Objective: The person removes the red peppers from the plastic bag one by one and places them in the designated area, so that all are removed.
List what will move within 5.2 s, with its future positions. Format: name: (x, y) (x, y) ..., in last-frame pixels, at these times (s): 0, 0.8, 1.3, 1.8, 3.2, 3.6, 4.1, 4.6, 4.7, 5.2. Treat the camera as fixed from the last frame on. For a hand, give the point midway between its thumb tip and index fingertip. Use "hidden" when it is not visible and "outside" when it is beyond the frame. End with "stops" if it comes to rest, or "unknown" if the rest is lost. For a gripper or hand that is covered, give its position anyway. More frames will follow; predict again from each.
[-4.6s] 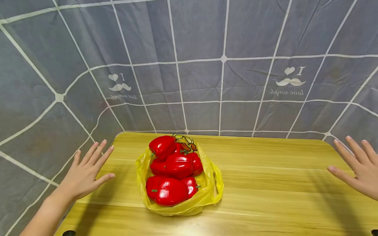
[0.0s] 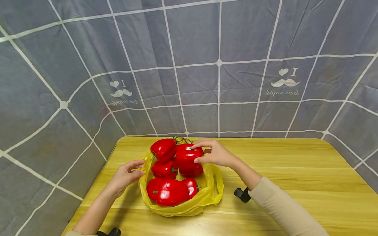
red bell pepper: (188, 156) (210, 152) (222, 152) (231, 154) (230, 148) (228, 145) stops
right hand: (191, 155) (212, 152) (223, 152) (232, 154) (232, 149) (230, 146) (230, 144) (230, 143) (230, 143) (227, 139)

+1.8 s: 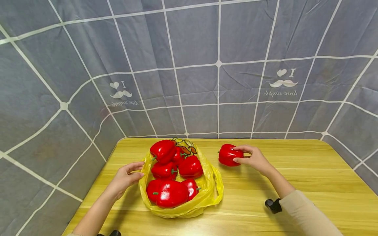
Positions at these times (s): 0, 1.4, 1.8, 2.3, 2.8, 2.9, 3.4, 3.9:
red bell pepper: (230, 155) (230, 149) (228, 146) stops
right hand: (232, 155) (231, 150) (230, 147) (229, 145) (230, 144) (230, 144) (226, 140) (209, 152)

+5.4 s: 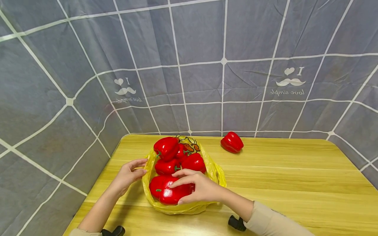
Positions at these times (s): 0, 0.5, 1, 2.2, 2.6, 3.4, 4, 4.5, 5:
red bell pepper: (176, 191) (176, 191) (176, 191) (180, 181) (187, 174) (212, 155) (228, 148) (238, 145) (248, 146)
right hand: (172, 196) (171, 197) (171, 197) (177, 185) (183, 178) (209, 157) (227, 148) (236, 145) (246, 145)

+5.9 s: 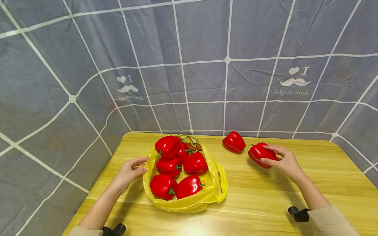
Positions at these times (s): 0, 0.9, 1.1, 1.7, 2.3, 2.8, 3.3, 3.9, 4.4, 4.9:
red bell pepper: (262, 155) (262, 155) (262, 154) (260, 149) (258, 145) (256, 143) stops
right hand: (262, 153) (262, 152) (262, 151) (260, 145) (258, 142) (256, 140) (254, 139) (256, 137) (254, 133) (238, 132)

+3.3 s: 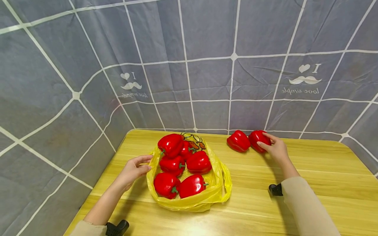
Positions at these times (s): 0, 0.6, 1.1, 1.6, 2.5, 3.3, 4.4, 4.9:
right hand: (260, 138) (262, 137) (260, 132) (243, 131) (202, 132) (175, 138) (165, 143) (166, 142)

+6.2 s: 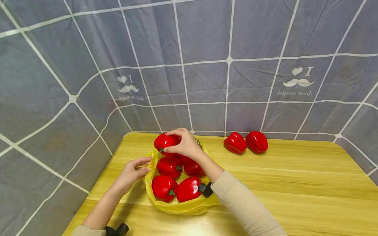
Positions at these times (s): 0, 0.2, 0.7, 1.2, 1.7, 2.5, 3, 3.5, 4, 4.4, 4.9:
red bell pepper: (167, 143) (169, 142) (175, 139) (187, 136) (208, 135) (242, 136) (264, 140) (279, 151) (286, 159) (285, 156) (283, 151)
right hand: (163, 142) (164, 141) (172, 139) (185, 136) (206, 134) (241, 136) (265, 138) (278, 148) (286, 156) (285, 154) (283, 149)

